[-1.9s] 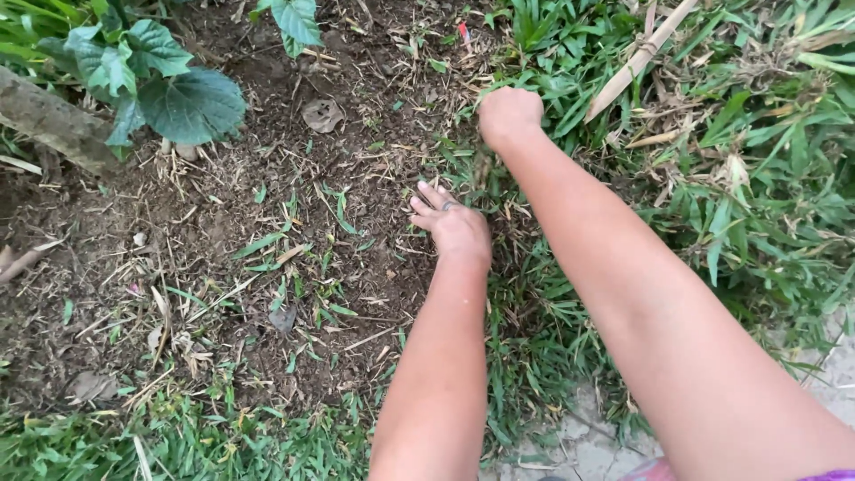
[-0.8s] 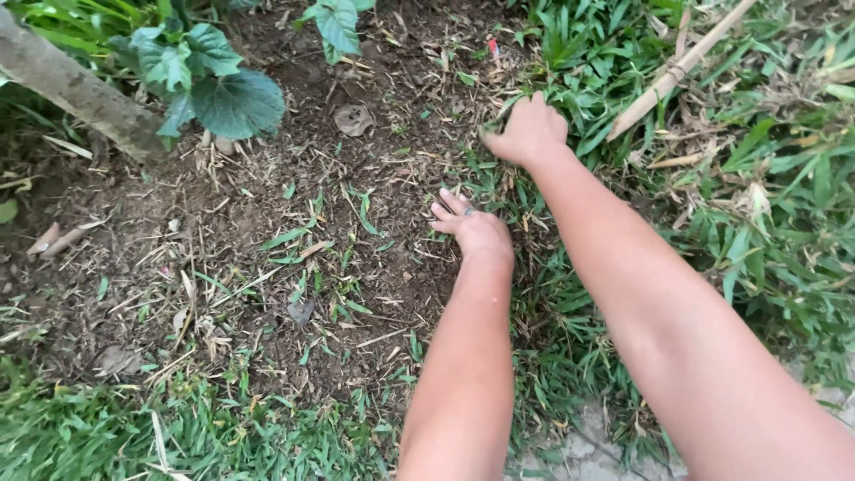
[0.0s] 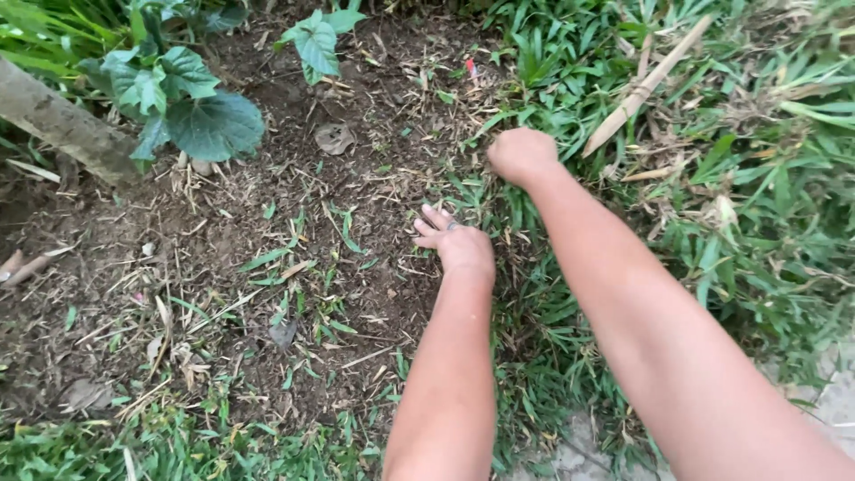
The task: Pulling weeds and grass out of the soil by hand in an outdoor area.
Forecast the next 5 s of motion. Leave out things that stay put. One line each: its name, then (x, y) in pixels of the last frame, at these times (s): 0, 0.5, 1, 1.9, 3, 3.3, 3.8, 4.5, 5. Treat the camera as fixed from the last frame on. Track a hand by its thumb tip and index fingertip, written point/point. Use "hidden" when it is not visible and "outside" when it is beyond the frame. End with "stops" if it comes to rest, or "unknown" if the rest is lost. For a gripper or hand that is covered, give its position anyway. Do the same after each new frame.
tuft of green grass: hidden hidden (519, 114) (517, 177) hidden hidden hidden hidden hidden
left hand: (473, 239)/(454, 223) (468, 244)/(449, 225) (468, 244)/(448, 223) (456, 239)/(440, 206) (465, 242)/(448, 211) (459, 244)/(446, 211) (467, 251)/(448, 217) (458, 245)/(445, 209) (434, 304)/(432, 284)
right hand: (498, 150)/(508, 157) (495, 140)/(506, 158) (536, 113)/(505, 68) (471, 221)/(488, 223) (473, 188)/(483, 189) (519, 168)/(533, 127) (512, 184)/(521, 181) (499, 182)/(513, 199) (506, 212)/(519, 161)

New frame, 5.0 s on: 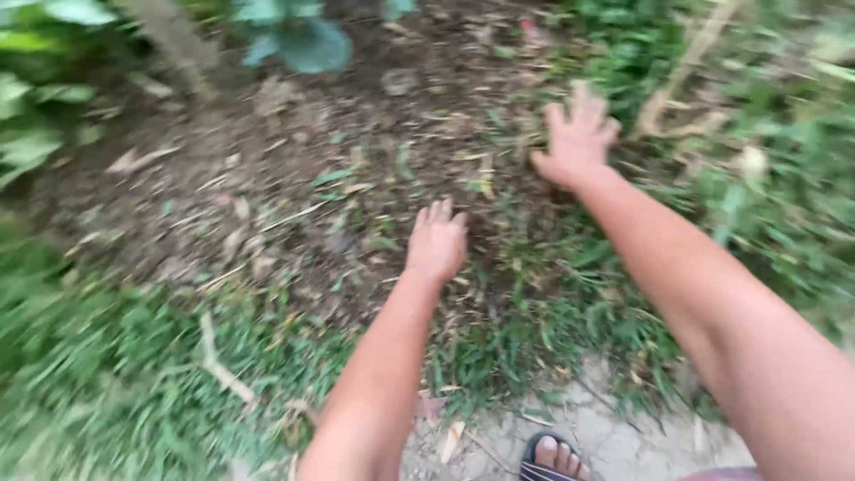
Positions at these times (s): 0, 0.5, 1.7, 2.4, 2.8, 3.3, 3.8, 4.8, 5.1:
clump of grass with dry roots: hidden hidden (221, 311) (206, 240) (228, 301) (73, 297) (83, 256) (150, 258) (171, 307)
left hand: (459, 234)/(459, 217) (448, 78)/(457, 74) (119, 304)/(124, 299) (60, 316)/(66, 301) (53, 309)/(50, 293) (109, 309)/(71, 294) (117, 304)/(62, 283) (112, 299)/(70, 283) (95, 298)/(68, 285)
right hand: (534, 157)/(552, 109) (451, 193)/(457, 169) (246, 309)/(203, 271) (193, 235)/(193, 229) (214, 310)/(210, 299) (105, 295)/(36, 275) (81, 264)/(77, 257) (147, 264)/(143, 240) (182, 312)/(148, 294)

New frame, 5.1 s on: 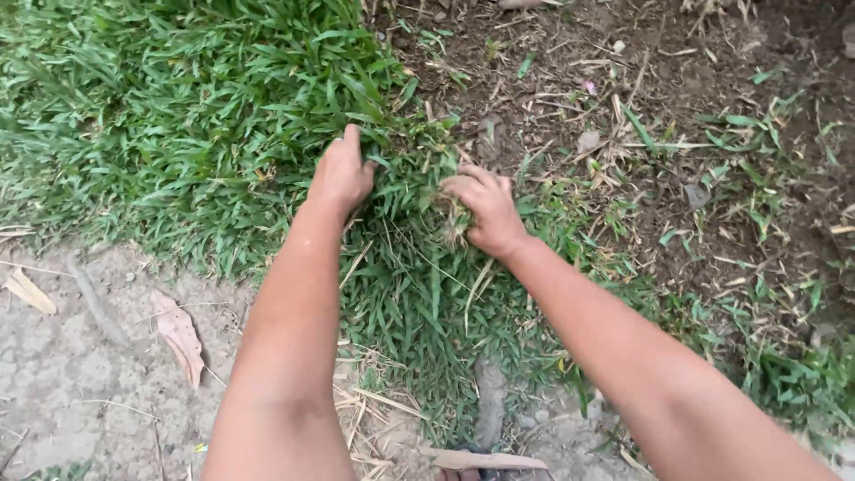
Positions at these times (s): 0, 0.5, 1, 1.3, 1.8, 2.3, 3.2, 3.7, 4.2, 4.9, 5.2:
clump of grass with dry roots: (454, 214) (515, 236) (496, 314) (563, 310) (564, 246) (548, 227) (568, 244) (588, 303) (537, 205) (527, 279) (531, 234)
left hand: (373, 164)/(355, 138) (401, 142)/(397, 117) (467, 180)/(478, 150) (463, 184)/(477, 160) (501, 265)/(488, 261) (494, 236)/(482, 233) (498, 221)/(485, 233) (499, 216)/(487, 228) (508, 221)/(498, 217) (500, 225)/(496, 219) (500, 226)/(496, 212)
right hand: (457, 222)/(443, 191) (510, 246)/(533, 226) (517, 319)/(504, 294) (550, 322)/(557, 295) (575, 244)/(545, 208) (531, 231)/(534, 225) (586, 220)/(587, 233) (595, 290)/(587, 292) (547, 205)/(562, 194) (543, 290)/(560, 240) (535, 230)/(532, 234)

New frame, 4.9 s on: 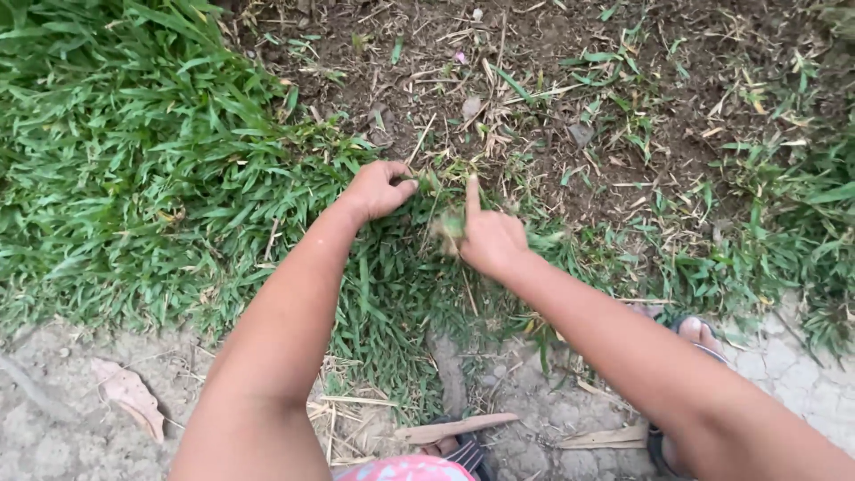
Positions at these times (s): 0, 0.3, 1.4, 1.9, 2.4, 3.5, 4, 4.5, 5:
clump of grass with dry roots: (452, 232) (452, 188) (501, 166) (459, 235) (465, 199) (644, 250) (608, 260) (582, 247) (538, 223)
left hand: (414, 187)/(410, 183) (414, 188)/(410, 175) (408, 189)/(403, 174) (406, 190)/(403, 178) (398, 191)/(393, 176) (518, 232)/(539, 213) (528, 278)/(557, 271) (485, 216)/(493, 217) (496, 207)/(497, 201)
right hand: (469, 240)/(474, 187) (454, 183)/(454, 189) (508, 192)/(514, 194) (481, 239)/(444, 200) (457, 199)/(463, 215) (635, 262)/(642, 268) (612, 263)/(612, 256) (587, 266)/(590, 265) (525, 226)/(522, 223)

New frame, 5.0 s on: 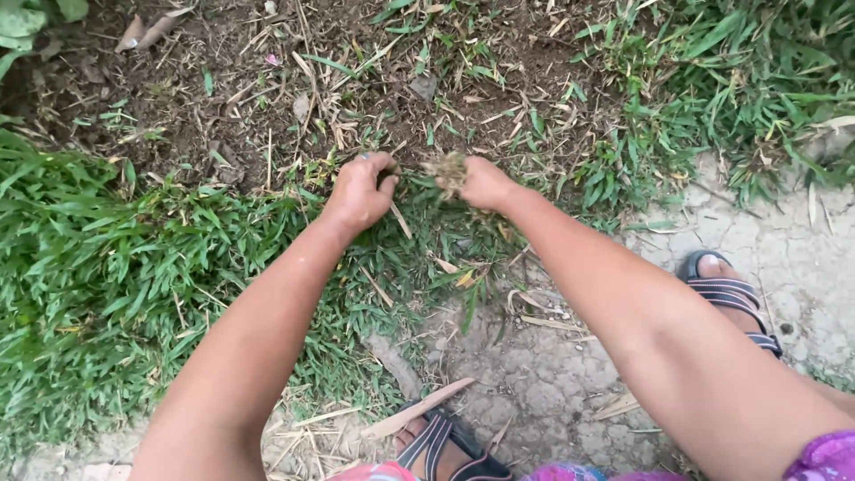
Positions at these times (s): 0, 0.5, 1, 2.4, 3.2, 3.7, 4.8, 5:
clump of grass with dry roots: (448, 175) (588, 87) outside (688, 76) hidden hidden hidden hidden
left hand: (394, 178)/(393, 171) (416, 166)/(420, 152) (493, 181)/(489, 184) (636, 124)/(622, 97) (648, 118)/(650, 87) (605, 92)/(588, 60) (604, 110)/(587, 74) (604, 117)/(598, 69)
right hand: (434, 185)/(435, 181) (591, 102)/(592, 116) (685, 5)/outside (686, 94)/(655, 84) (695, 29)/(672, 30) (632, 59)/(652, 40) (656, 120)/(669, 124) (661, 69)/(657, 66)

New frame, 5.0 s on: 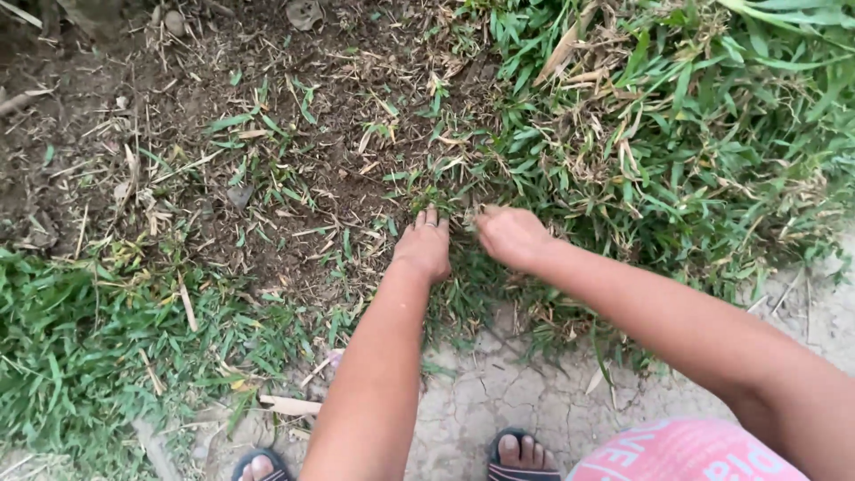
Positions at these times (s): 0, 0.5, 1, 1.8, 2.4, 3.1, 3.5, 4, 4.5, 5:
left hand: (436, 262)/(440, 218) (462, 223)/(460, 224) (439, 197)/(426, 162) (441, 195)/(431, 158) (442, 204)/(434, 164) (450, 202)/(438, 167) (450, 204)/(440, 168) (449, 206)/(440, 171) (457, 202)/(440, 169) (455, 204)/(448, 170)
right hand: (481, 232)/(484, 227) (471, 171)/(479, 162) (493, 176)/(496, 178) (495, 200)/(490, 182) (521, 158)/(528, 154) (471, 238)/(479, 245) (502, 188)/(526, 137) (526, 166)/(539, 169) (485, 217)/(485, 242) (494, 163)/(483, 138)

